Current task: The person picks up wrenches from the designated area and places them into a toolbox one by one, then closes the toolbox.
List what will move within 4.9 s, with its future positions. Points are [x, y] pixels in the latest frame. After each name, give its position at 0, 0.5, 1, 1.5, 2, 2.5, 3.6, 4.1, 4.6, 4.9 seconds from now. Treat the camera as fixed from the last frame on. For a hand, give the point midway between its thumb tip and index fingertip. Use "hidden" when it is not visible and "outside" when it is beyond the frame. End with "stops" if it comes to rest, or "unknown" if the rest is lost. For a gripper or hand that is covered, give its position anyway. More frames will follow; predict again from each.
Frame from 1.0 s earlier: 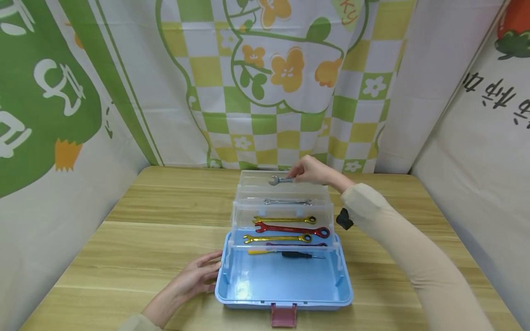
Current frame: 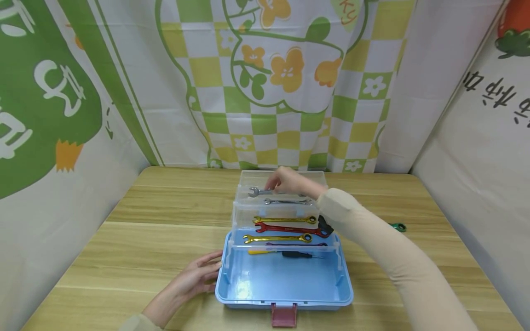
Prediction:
green ratchet wrench: [391, 225] [391, 225] [391, 225] [391, 225] [391, 225] [391, 225] [391, 225] [391, 225] [391, 225] [372, 220]
right hand: [263, 190] [260, 192] [261, 192] [261, 196] [265, 189] [283, 183] [337, 186] [350, 201] [357, 215] [359, 219]

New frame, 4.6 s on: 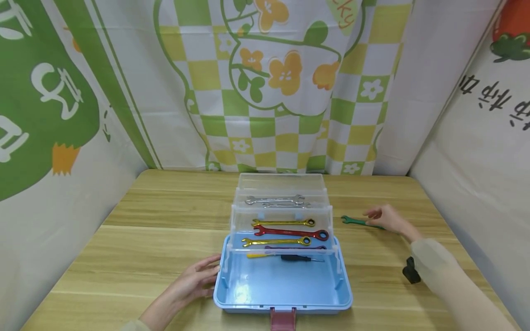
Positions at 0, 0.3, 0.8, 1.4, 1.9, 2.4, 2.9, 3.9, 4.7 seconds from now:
green ratchet wrench: [370, 223] [371, 224] [371, 223] [370, 223] [371, 223] [366, 215] [362, 197] [332, 169] [295, 175]
right hand: [355, 217] [357, 221] [357, 222] [358, 222] [358, 222] [357, 215] [353, 197] [321, 170] [285, 176]

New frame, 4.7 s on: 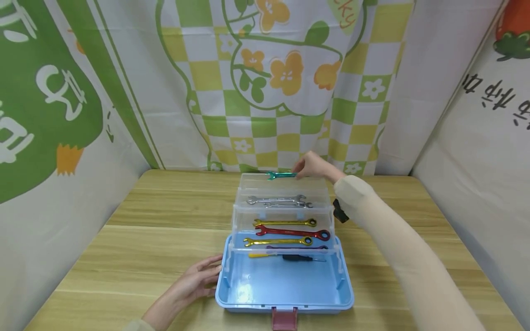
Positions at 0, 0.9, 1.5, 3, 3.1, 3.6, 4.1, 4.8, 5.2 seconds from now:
green ratchet wrench: [296, 175] [288, 184] [288, 185] [292, 189] stops
left hand: [217, 259] [217, 259] [217, 259] [221, 202] [222, 201] [229, 206] [229, 208] [227, 199] [225, 199]
right hand: [287, 176] [277, 184] [277, 185] [330, 189] [329, 193] [323, 204] [322, 207] [327, 200] [328, 200]

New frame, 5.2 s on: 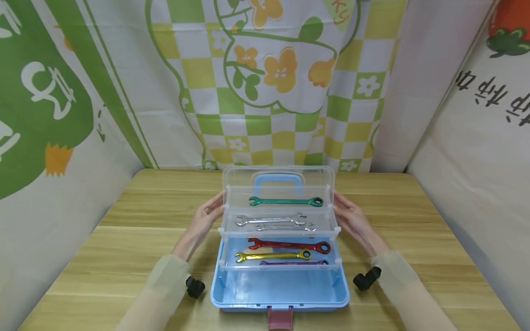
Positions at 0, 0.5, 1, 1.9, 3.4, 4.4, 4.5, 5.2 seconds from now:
blue toolbox with clear lid: [280, 242] [280, 242] [278, 249] [280, 260] [281, 265] stops
left hand: [219, 198] [214, 203] [204, 208] [207, 243] [211, 268] stops
right hand: [324, 198] [331, 198] [339, 210] [338, 248] [340, 263] [279, 300] [277, 301] [271, 299]

